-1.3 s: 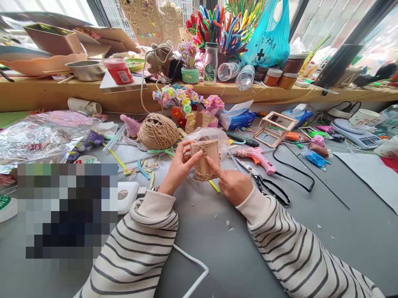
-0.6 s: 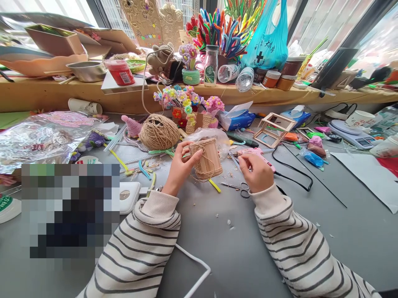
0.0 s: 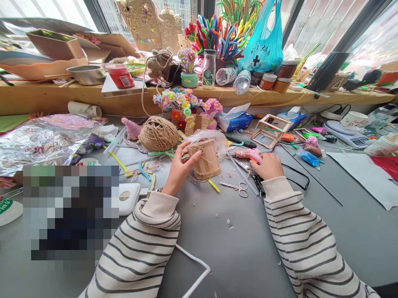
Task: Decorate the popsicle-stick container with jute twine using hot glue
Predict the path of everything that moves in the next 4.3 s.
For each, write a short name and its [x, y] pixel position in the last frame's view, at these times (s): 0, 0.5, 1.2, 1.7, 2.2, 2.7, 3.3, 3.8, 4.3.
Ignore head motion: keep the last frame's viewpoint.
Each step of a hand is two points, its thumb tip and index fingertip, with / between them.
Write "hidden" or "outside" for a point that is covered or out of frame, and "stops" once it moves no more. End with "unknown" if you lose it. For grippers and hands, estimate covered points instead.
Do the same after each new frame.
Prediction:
pink hot glue gun: [253, 155] [265, 143] [267, 145] [269, 143] [243, 154] stops
right hand: [251, 160]/[259, 160] [260, 153]/[271, 147] [266, 153]/[273, 147] [258, 151]/[269, 148] [237, 161]/[248, 148] [236, 163]/[244, 150] [239, 164]/[245, 150] [241, 165]/[247, 148] [241, 165]/[245, 151]

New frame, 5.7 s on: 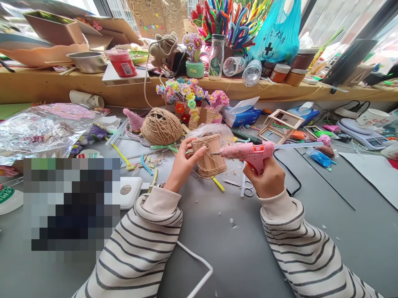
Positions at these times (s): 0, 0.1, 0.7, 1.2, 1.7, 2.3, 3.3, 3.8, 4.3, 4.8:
pink hot glue gun: [252, 153] [253, 153] [253, 154] [251, 158] [248, 164] [271, 150] [262, 157] stops
right hand: [249, 164]/[254, 149] [250, 164]/[255, 148] [251, 164]/[255, 150] [252, 165]/[254, 155] [246, 165]/[254, 153] [265, 157]/[275, 158] [215, 167]/[219, 163] [219, 161]/[219, 163] [221, 159]/[219, 157] [222, 160]/[217, 158]

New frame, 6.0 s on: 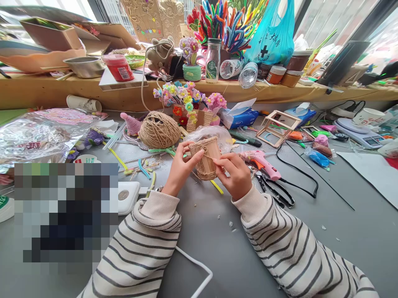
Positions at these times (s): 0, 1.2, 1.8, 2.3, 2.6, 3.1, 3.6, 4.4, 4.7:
right hand: [219, 164]/[213, 163] [221, 175]/[212, 160] [222, 175]/[213, 160] [222, 175]/[213, 161] [222, 175]/[214, 161] [221, 173]/[214, 158] [207, 179]/[208, 156] stops

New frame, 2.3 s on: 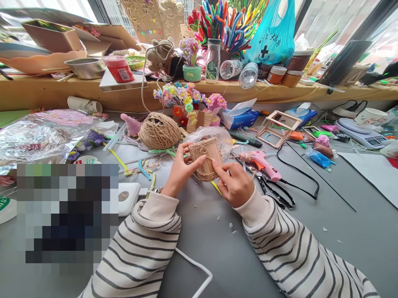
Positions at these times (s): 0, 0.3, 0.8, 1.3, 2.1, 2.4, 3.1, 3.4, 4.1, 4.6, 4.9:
left hand: [205, 157]/[195, 146] [206, 156]/[194, 146] [205, 155]/[194, 145] [199, 150]/[194, 144] [199, 151]/[195, 145] [200, 150]/[195, 144] [206, 156]/[193, 144] [201, 153]/[192, 143] stops
right hand: [222, 176]/[212, 162] [222, 176]/[214, 162] [221, 174]/[214, 159] [207, 180]/[208, 157] [207, 181]/[209, 156] [208, 181]/[211, 156] [227, 167]/[224, 162] [235, 161]/[235, 166] [263, 146]/[264, 151] [303, 138]/[299, 153] [276, 145]/[276, 143]

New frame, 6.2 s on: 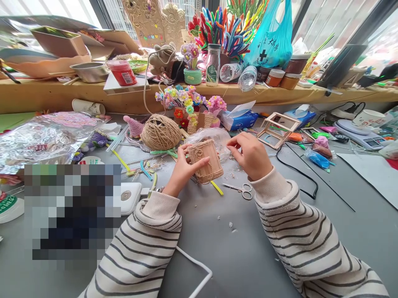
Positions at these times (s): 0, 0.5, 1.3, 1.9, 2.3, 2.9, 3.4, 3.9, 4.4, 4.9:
left hand: [209, 159]/[193, 147] [208, 158]/[192, 147] [209, 158]/[193, 147] [209, 159]/[193, 146] [208, 160]/[193, 145] [215, 177]/[190, 139] [209, 177]/[192, 144] [197, 179]/[195, 175] [196, 169]/[193, 171] [195, 166]/[192, 167]
right hand: [229, 145]/[228, 149] [241, 151]/[238, 156] [215, 166]/[217, 170] [212, 168]/[216, 169] [212, 167]/[216, 167] [217, 155]/[221, 152] [214, 141]/[212, 141] stops

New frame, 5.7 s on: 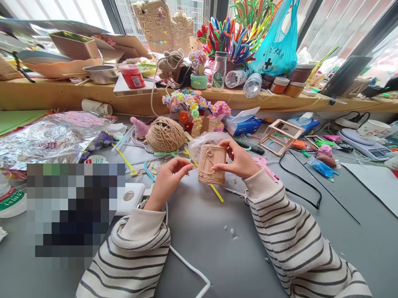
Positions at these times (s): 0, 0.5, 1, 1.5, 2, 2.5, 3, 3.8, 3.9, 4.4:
left hand: [194, 166]/[191, 167] [201, 174]/[198, 175] [204, 175]/[196, 169] [208, 176]/[204, 158] [209, 177]/[204, 157] [208, 176]/[202, 156] [208, 176]/[200, 156] [209, 178]/[198, 152] [209, 178]/[195, 151] [211, 172]/[190, 147]

